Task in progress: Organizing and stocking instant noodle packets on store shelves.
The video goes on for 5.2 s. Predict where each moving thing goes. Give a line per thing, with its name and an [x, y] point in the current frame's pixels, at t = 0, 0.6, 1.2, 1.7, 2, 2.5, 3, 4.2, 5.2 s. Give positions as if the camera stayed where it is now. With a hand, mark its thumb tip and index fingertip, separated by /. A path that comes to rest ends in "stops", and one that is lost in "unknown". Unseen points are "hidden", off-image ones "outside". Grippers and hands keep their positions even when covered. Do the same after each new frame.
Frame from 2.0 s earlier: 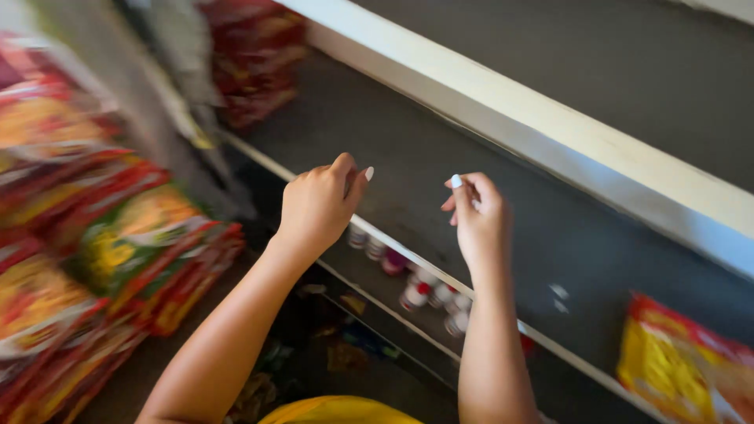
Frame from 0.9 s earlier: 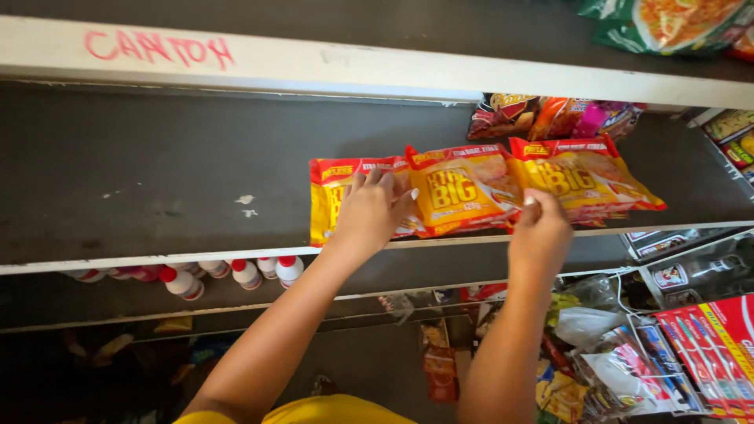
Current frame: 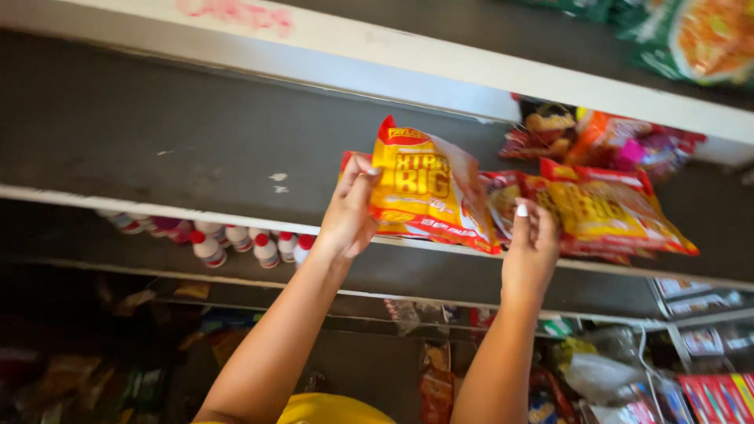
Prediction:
yellow Xtra Big noodle packet: [430, 191] [187, 219] outside outside outside outside outside stops
left hand: [374, 169]/[368, 173] [101, 235]/[111, 216] outside unknown
right hand: [522, 210]/[520, 203] [288, 175]/[288, 181] outside outside outside outside outside [429, 186]/[421, 193] [692, 225]/[691, 225]

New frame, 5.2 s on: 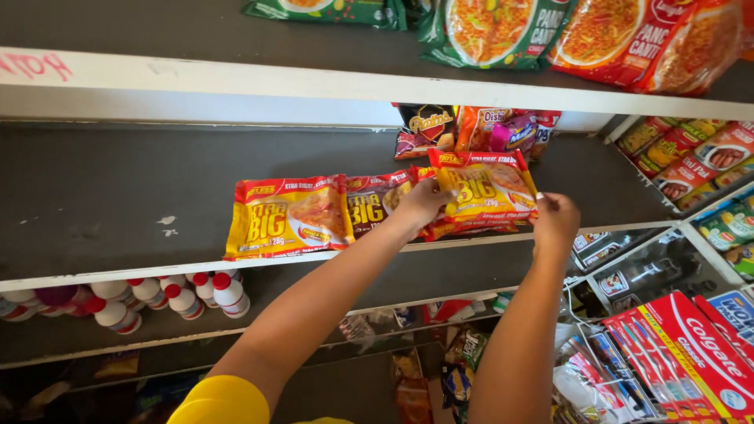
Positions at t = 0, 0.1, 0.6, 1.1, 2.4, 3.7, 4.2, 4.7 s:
yellow Xtra Big noodle packet: [483, 188] [482, 192] [364, 176] outside outside hidden hidden hidden
left hand: [458, 191]/[455, 192] [446, 194]/[446, 185] [316, 196]/[315, 181] outside unknown
right hand: [540, 193]/[540, 194] [540, 196]/[538, 195] [447, 194]/[445, 193] [112, 197]/[111, 197] outside outside/[2, 247] [310, 213]/[312, 208] [500, 220]/[505, 218]

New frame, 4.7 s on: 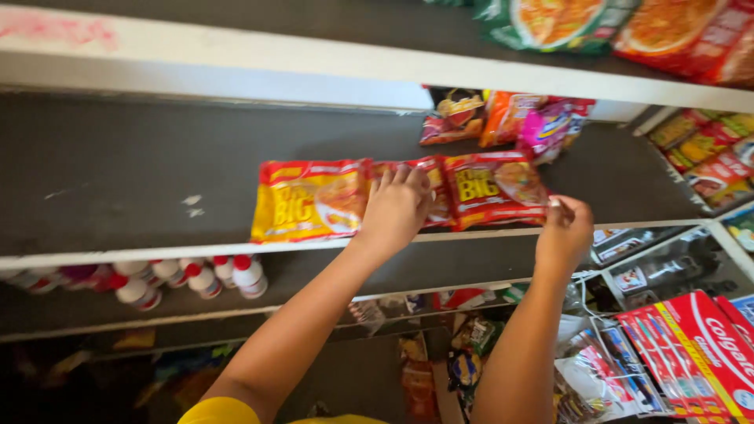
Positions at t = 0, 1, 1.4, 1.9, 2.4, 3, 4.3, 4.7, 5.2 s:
red Xtra Big noodle packet: [495, 188] [490, 180] [340, 153] outside hidden hidden hidden hidden hidden
yellow Xtra Big noodle packet: [312, 201] [312, 201] [312, 201] [312, 201] [312, 201] [312, 201] [312, 201] [312, 201] [294, 218]
left hand: [430, 197]/[422, 185] [450, 172]/[446, 168] [258, 173]/[268, 158] outside unknown
right hand: [554, 200]/[559, 198] [551, 206]/[553, 200] [416, 183]/[419, 167] outside unknown

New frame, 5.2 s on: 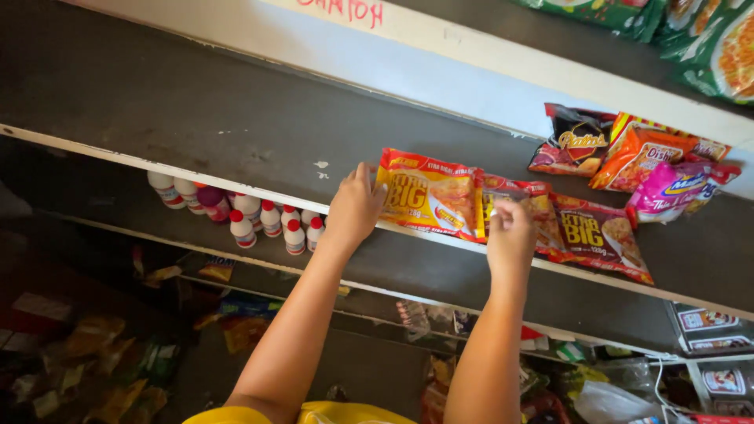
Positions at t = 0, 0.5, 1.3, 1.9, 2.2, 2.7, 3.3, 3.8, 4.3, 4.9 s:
yellow Xtra Big noodle packet: [429, 196] [428, 185] [314, 168] [40, 237] outside outside outside stops
left hand: [382, 187]/[374, 170] [384, 182]/[381, 155] [248, 191]/[247, 171] outside outside outside outside outside [206, 181]/[200, 158] [406, 184]/[408, 165]
right hand: [496, 214]/[497, 204] [482, 204]/[490, 203] [381, 173]/[383, 160] [145, 211]/[114, 201] outside outside outside [170, 164]/[155, 154] [355, 169]/[346, 156] [535, 214]/[533, 201]

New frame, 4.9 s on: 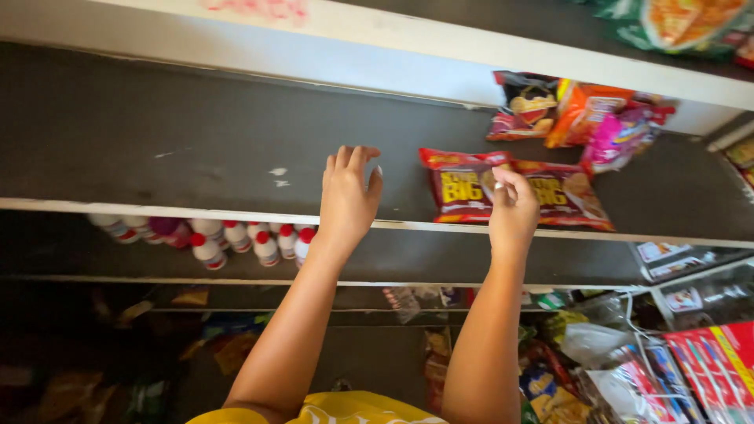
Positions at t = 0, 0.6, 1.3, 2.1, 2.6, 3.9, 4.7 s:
maroon Xtra Big noodle packet: [467, 186] [484, 189] [476, 180] [455, 142] [255, 136] hidden hidden
left hand: [375, 172]/[374, 153] [454, 197]/[450, 175] [441, 170]/[442, 173] [407, 137]/[410, 125] [177, 172]/[175, 147] unknown
right hand: [500, 183]/[497, 172] [544, 205]/[547, 199] [519, 186]/[526, 186] [509, 159]/[514, 153] [338, 129]/[340, 124] unknown

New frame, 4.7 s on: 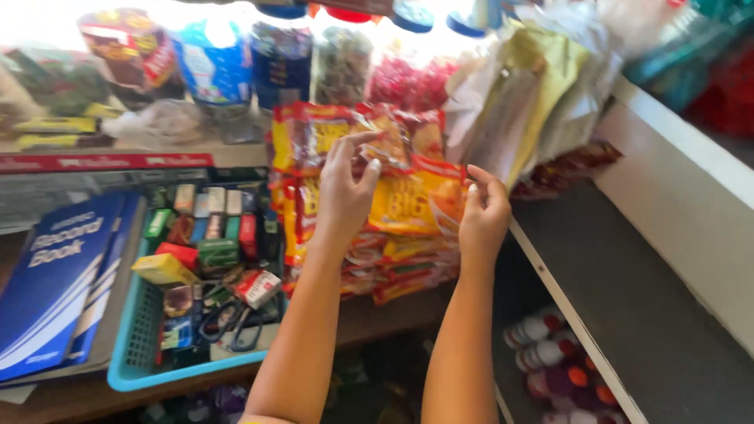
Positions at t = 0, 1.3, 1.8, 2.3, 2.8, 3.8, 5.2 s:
maroon Xtra Big noodle packet: outside outside outside outside outside outside [623, 260]
left hand: [374, 165]/[374, 137] outside outside outside outside outside [591, 234]/[604, 223]
right hand: [476, 189]/[471, 169] outside outside unknown

